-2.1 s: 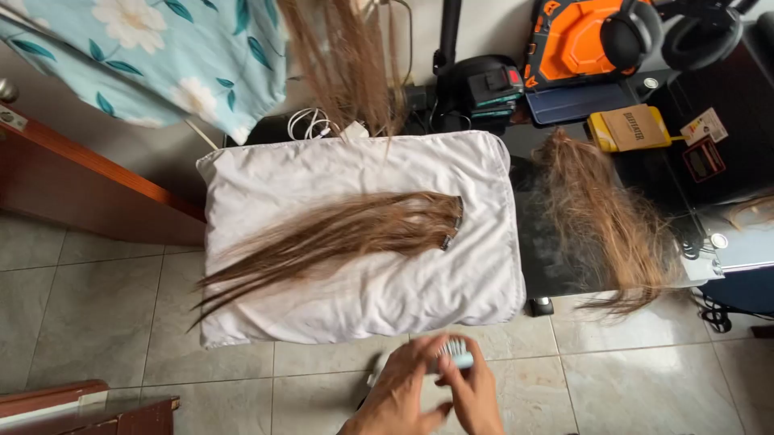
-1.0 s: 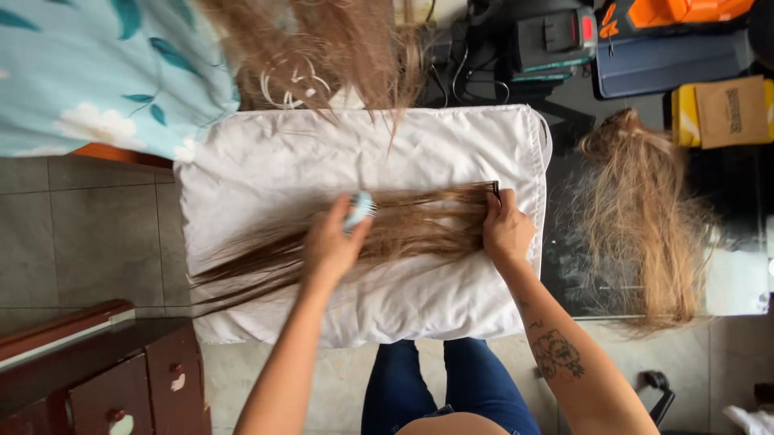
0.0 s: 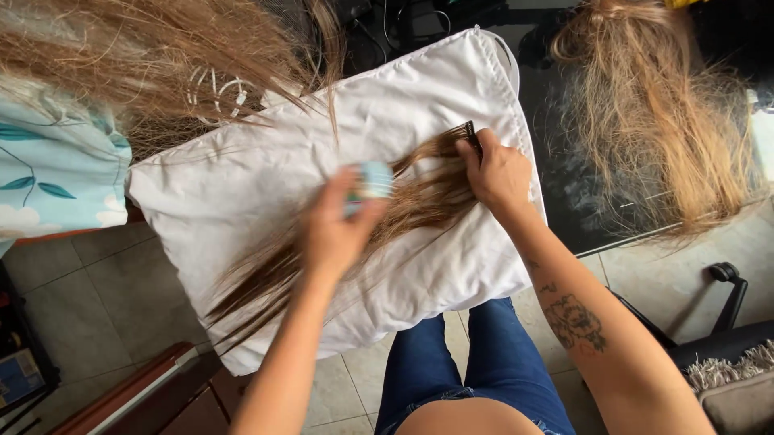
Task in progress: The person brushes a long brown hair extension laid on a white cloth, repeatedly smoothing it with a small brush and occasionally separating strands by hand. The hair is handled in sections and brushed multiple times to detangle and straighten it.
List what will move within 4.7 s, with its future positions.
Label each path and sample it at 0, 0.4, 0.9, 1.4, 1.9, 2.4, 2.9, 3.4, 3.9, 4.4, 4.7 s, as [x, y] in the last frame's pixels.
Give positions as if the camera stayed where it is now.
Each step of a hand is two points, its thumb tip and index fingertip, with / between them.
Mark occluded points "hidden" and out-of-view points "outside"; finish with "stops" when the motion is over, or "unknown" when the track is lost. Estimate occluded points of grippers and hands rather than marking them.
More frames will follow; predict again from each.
long brown clip-in hair extension: [369, 221] [367, 226] [403, 219] [422, 232] [444, 244] [443, 247] [351, 245] outside [323, 237] [360, 221] [360, 213]
small light blue hairbrush: [369, 186] [378, 260] [221, 252] [434, 177] [519, 189] [418, 275] [136, 323] outside [234, 321] [332, 219] [405, 196]
left hand: [382, 199]/[360, 171] [387, 282]/[385, 239] [222, 276]/[200, 245] [444, 205]/[426, 150] [509, 220]/[531, 170] [401, 294]/[435, 248] [159, 335]/[127, 312] outside [234, 333]/[221, 324] [316, 233]/[305, 218] [410, 210]/[377, 195]
right hand: [460, 144]/[483, 147] [463, 151]/[475, 154] [542, 142]/[561, 153] [544, 162]/[550, 174] [568, 184]/[576, 195] [545, 184]/[555, 195] [454, 217]/[471, 215] unknown

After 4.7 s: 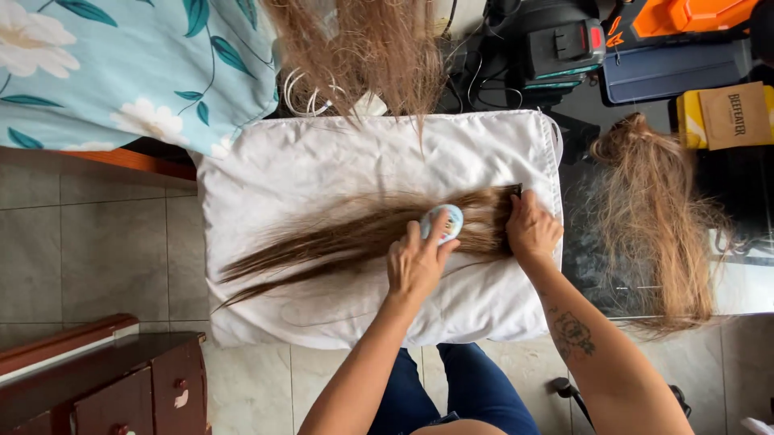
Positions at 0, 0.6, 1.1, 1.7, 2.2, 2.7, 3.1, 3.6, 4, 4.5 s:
small light blue hairbrush: [440, 226] [398, 226] [393, 228] [224, 268] [176, 305] [226, 247] [183, 260] [151, 231] [363, 216] [395, 219]
left hand: [441, 239]/[415, 217] [395, 236]/[380, 212] [389, 239]/[376, 217] [218, 283]/[212, 276] [192, 297]/[181, 299] [230, 254]/[224, 245] [167, 268]/[172, 260] [183, 260]/[198, 246] [366, 226]/[346, 204] [407, 229]/[388, 208]
right hand: [512, 196]/[523, 210] [515, 193]/[526, 207] [509, 191]/[521, 204] [509, 197]/[520, 211] [511, 195]/[522, 210] [513, 199]/[522, 211] [511, 187]/[519, 197] [518, 179]/[532, 190] [514, 178]/[525, 188] [511, 182]/[521, 191]

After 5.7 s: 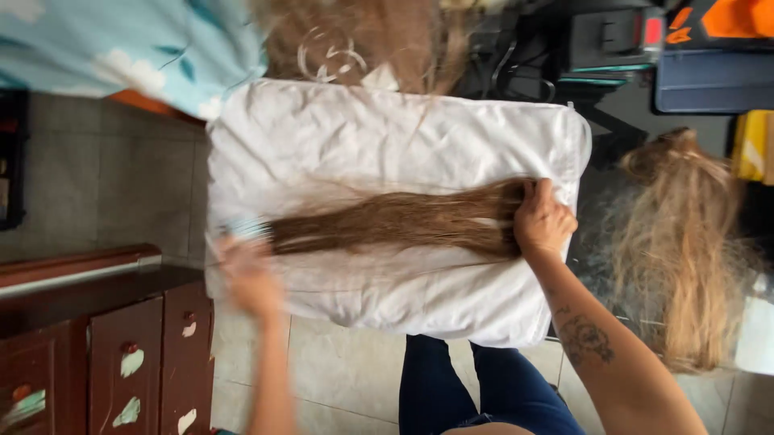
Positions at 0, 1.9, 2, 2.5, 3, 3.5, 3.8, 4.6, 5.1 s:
long brown clip-in hair extension: [393, 220] [391, 223] [395, 231] [380, 223] [378, 227] [380, 227] [371, 220] [366, 223] [368, 234]
small light blue hairbrush: [246, 232] [250, 225] [322, 224] [376, 248] [375, 271] [166, 332] [173, 306] [454, 298] [454, 298]
left hand: [269, 252]/[241, 245] [232, 280]/[226, 251] [311, 240]/[296, 221] [350, 261]/[337, 241] [348, 296]/[354, 280] [149, 348]/[177, 337] [184, 330]/[201, 304] [438, 292]/[420, 252] [414, 248]/[394, 233]
right hand: [525, 189]/[535, 203] [526, 194]/[542, 206] [527, 195]/[543, 205] [522, 184]/[538, 197] [523, 183]/[537, 195] [524, 192]/[552, 194] [537, 247]/[542, 241] [499, 202]/[504, 202] [394, 215]/[399, 199]

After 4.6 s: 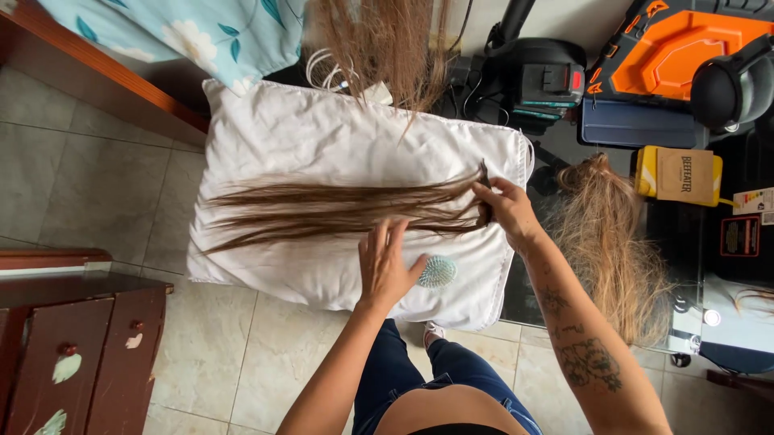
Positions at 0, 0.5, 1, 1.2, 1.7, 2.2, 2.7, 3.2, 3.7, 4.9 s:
long brown clip-in hair extension: [357, 208] [366, 201] [373, 225] [377, 231] [366, 220] [365, 219] [365, 217] [369, 217] [372, 236] [364, 230]
left hand: [421, 259]/[408, 222] [407, 209]/[392, 194] [390, 228]/[390, 221] [385, 220]/[387, 224] [382, 217]/[382, 215] [321, 215]/[330, 213] [407, 247]/[392, 220] [373, 241]/[366, 230] [381, 256]/[371, 245] [324, 218]/[330, 218]
right hand: [471, 187]/[475, 190] [407, 149]/[410, 142] [366, 132]/[366, 106] [413, 164]/[424, 134] [383, 238]/[391, 216] [396, 207]/[398, 216] [383, 211]/[386, 213] [378, 228]/[385, 209] [374, 240]/[378, 236] [381, 241]/[386, 218]

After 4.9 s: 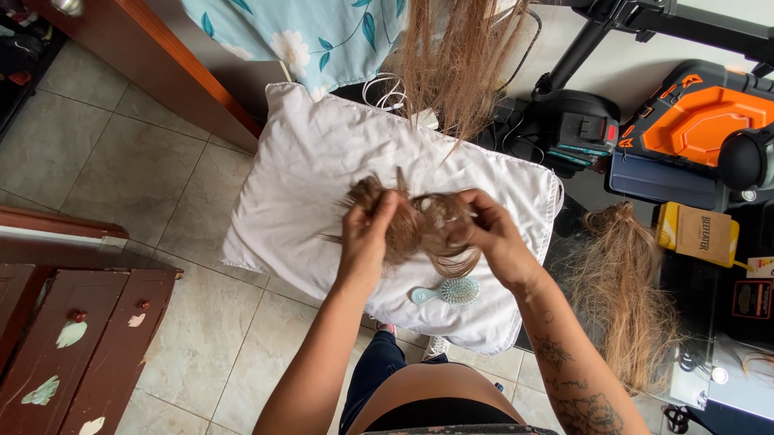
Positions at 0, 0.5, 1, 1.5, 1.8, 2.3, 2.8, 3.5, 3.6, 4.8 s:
long brown clip-in hair extension: [414, 222] [413, 223] [428, 220] [428, 238] [420, 257] [440, 238] [481, 216] [460, 187] [456, 187] [430, 190]
left hand: [396, 199]/[398, 201] [435, 248]/[420, 221] [374, 199]/[380, 218] [402, 193]/[407, 208] [436, 218]/[438, 227] [396, 211]/[386, 215] [351, 186]/[342, 195] [463, 173]/[460, 142] [462, 155]/[451, 153] [372, 114]/[367, 147]
right hand: [444, 227]/[449, 209] [435, 212]/[446, 202] [501, 189]/[513, 185] [501, 239]/[509, 194] [428, 210]/[402, 189] [480, 200]/[476, 211] [614, 183]/[617, 187] [477, 139]/[475, 130] [478, 142]/[479, 135] [499, 224]/[484, 234]

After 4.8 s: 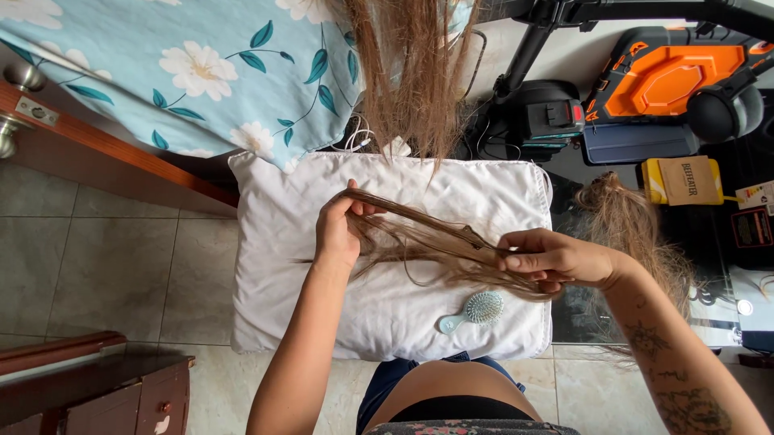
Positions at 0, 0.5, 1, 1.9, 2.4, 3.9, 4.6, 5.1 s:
long brown clip-in hair extension: [429, 242] [428, 239] [423, 239] [433, 233] [434, 232] [429, 245] [521, 232] [564, 237]
left hand: [351, 181]/[355, 213] [345, 203]/[338, 215] [333, 210]/[327, 208] [334, 233]/[321, 242] [290, 240]/[286, 241] [437, 243]/[429, 226] [188, 275]/[182, 279] [560, 202]/[555, 177]
right hand: [507, 263]/[494, 272] [529, 251]/[535, 261] [526, 249]/[554, 250] [548, 210]/[554, 206] [583, 208]/[574, 201] [444, 240]/[451, 239] [629, 197]/[631, 209] [636, 192]/[652, 210]

